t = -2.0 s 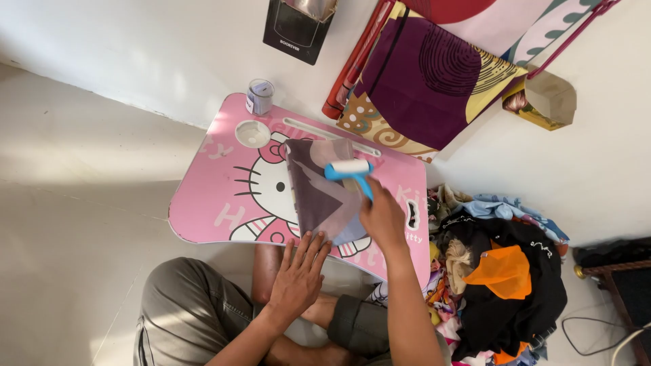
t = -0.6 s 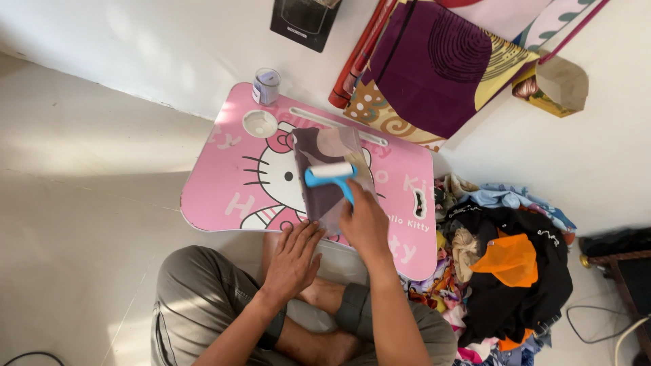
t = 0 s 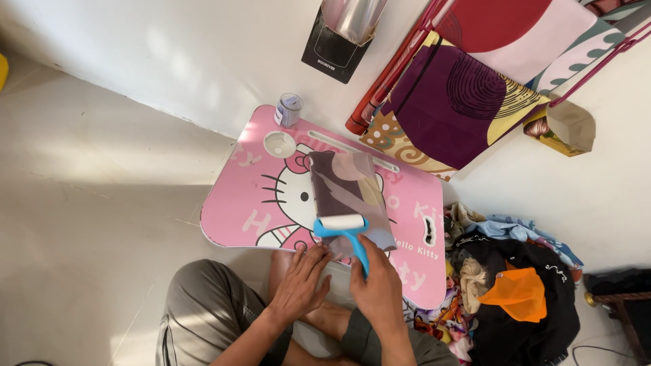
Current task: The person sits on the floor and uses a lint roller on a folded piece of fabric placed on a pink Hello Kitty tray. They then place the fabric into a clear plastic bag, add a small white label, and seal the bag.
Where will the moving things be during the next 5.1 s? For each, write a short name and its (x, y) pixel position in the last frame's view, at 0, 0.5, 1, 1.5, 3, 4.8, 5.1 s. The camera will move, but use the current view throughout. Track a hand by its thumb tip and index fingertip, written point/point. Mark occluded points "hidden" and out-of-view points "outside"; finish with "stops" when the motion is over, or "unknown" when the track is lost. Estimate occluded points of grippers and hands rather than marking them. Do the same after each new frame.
blue lint roller: (346, 232) (338, 193) (387, 239) (373, 192) (349, 233) (613, 179) (572, 159)
left hand: (330, 274)/(332, 254) (322, 272)/(331, 253) (321, 271)/(328, 257) (319, 273)/(326, 256) (312, 275)/(324, 255) unknown
right hand: (355, 260)/(360, 236) (342, 218)/(347, 195) (396, 264)/(400, 242) (380, 219)/(379, 196) (360, 264)/(362, 240) (584, 210)/(616, 195) (557, 181)/(586, 166)

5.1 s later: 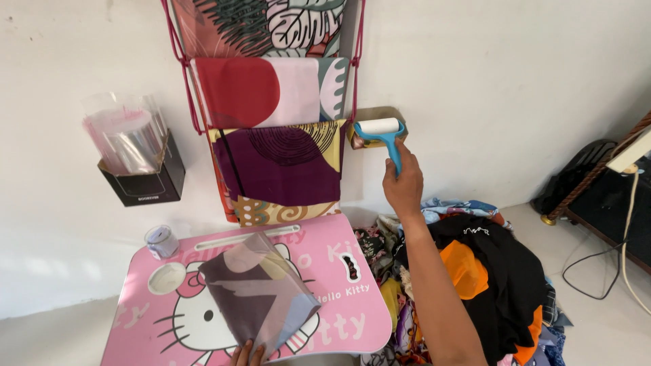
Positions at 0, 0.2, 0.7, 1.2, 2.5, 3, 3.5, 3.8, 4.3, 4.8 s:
folded patterned fabric: (258, 292) (258, 292) (253, 304) (261, 327) (270, 301) (275, 299) (276, 299) (280, 300) (283, 289) (284, 290)
left hand: (265, 359)/(260, 340) (264, 365)/(264, 345) outside/(250, 324) outside/(250, 349) (234, 307)/(225, 303) (242, 309)/(227, 316) (269, 302)/(257, 282) (272, 301)/(259, 282) (264, 313)/(243, 307) (264, 339)/(252, 321)
right hand: (393, 156)/(400, 136) (381, 165)/(407, 140) (275, 320)/(264, 288) outside/(283, 326) (303, 300)/(305, 305) (305, 300)/(310, 292) (276, 304)/(287, 277) (277, 307)/(294, 276) (283, 333)/(285, 306) (285, 340)/(293, 290)

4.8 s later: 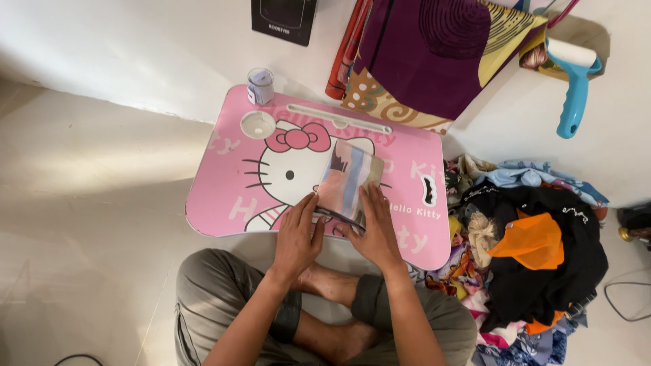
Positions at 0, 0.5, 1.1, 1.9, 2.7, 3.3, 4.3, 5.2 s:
blue lint roller: (576, 73) (576, 73) (576, 73) (576, 73) (365, 207) (328, 169) (365, 144) (449, 180)
folded patterned fabric: (349, 183) (349, 201) (364, 207) (339, 199) (344, 180) (344, 180) (344, 180) (349, 152)
left hand: (324, 219)/(318, 199) (341, 264)/(329, 216) (351, 192)/(355, 176) (341, 189)/(333, 170) (337, 247)/(339, 229) (340, 250)/(334, 224) (337, 243)/(338, 218) (334, 125)/(335, 126)
right hand: (336, 227)/(361, 188) (343, 241)/(341, 221) (394, 187)/(393, 186) (586, 122)/(640, 112) (387, 227)/(379, 205) (344, 187)/(333, 169) (381, 162)/(377, 142) (464, 212)/(474, 195)

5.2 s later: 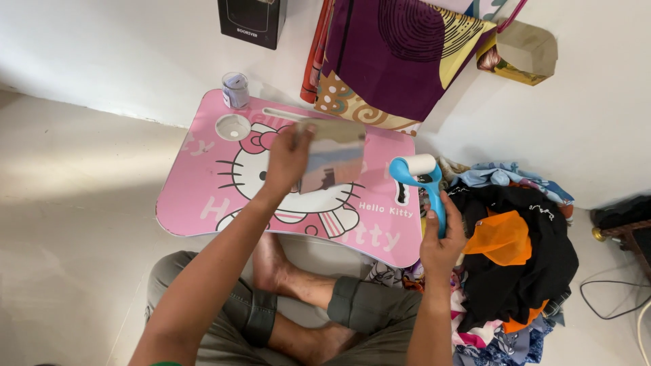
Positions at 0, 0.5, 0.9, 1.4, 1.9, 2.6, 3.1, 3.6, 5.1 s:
blue lint roller: (423, 181) (376, 190) (362, 216) (346, 154) (333, 199) (313, 203) (312, 158) (343, 177) (562, 101)
folded patterned fabric: (329, 156) (311, 181) (327, 215) stops
left hand: (311, 129)/(313, 131) (291, 198)/(307, 195) (335, 256)/(332, 233) (328, 250)/(328, 223) (324, 245)/(325, 218) (321, 252)/(326, 221) (321, 250)/(330, 221) (319, 252)/(328, 220) (305, 246)/(303, 243)
right hand: (435, 210)/(443, 193) (393, 215)/(395, 194) (373, 244)/(378, 221) (358, 171)/(361, 155) (344, 225)/(345, 202) (321, 230)/(323, 207) (322, 180)/(323, 160) (351, 203)/(353, 180) (520, 169)/(549, 155)

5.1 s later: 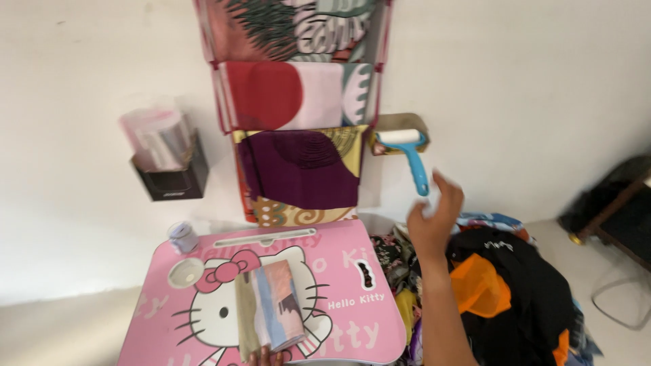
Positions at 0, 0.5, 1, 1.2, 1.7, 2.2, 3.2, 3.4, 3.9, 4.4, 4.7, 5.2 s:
clear plastic bag: hidden hidden hidden hidden (186, 118) (175, 144) (254, 298) (266, 297) (274, 292) (263, 295) (240, 301) (254, 300)
left hand: (288, 339)/(284, 337) outside/(290, 341) (225, 259)/(233, 251) (202, 153)/(189, 139) (182, 106)/(183, 110) (169, 136)/(175, 136) (270, 325)/(265, 321) (277, 321)/(274, 314) (286, 320)/(288, 311) (265, 309)/(267, 298) (246, 303)/(244, 293) (214, 233)/(209, 228)
right hand: (416, 202)/(426, 186) (363, 287)/(346, 288) (363, 287)/(354, 306) (352, 287)/(348, 308) (350, 287)/(347, 306) (351, 287)/(349, 307) (353, 295)/(354, 313) (354, 296)/(354, 313) (348, 295)/(350, 298) (350, 299)/(351, 299) stops

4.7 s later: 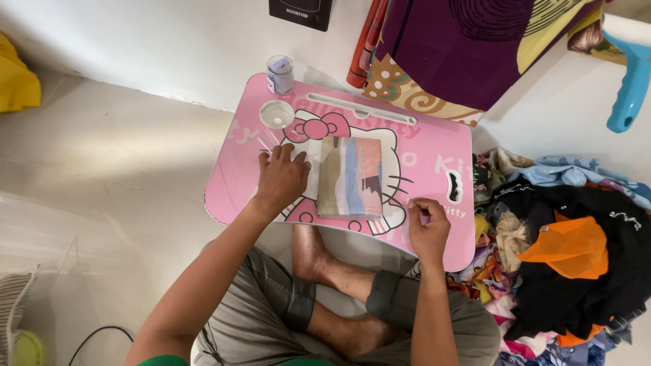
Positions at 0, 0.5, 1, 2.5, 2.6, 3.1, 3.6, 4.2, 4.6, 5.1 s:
folded patterned fabric: (350, 177) (350, 177) (350, 177) (350, 177) (350, 177) (368, 192) (379, 185) (384, 195) (384, 198) (379, 206)
clear plastic bag: (298, 163) (316, 165) stops
small white label: hidden hidden hidden (340, 121) (358, 155) (364, 186) (382, 186) (384, 194) (385, 192) (383, 199)
left hand: (304, 167)/(303, 156) (288, 80)/(284, 73) (278, 58)/(272, 71) (331, 125)/(336, 126) (352, 160)/(355, 161) (347, 203)/(353, 193) (362, 224)/(363, 207) (365, 246)/(363, 208) (353, 233)/(368, 201) (345, 231)/(366, 207)
right hand: (411, 205)/(411, 207) (414, 205)/(414, 208) (421, 208)/(417, 208) (417, 210)/(418, 214) (417, 211)/(418, 213) (418, 213)/(419, 212) (373, 200)/(376, 190) (390, 212)/(390, 197) (396, 208)/(393, 195) (377, 246)/(382, 212)

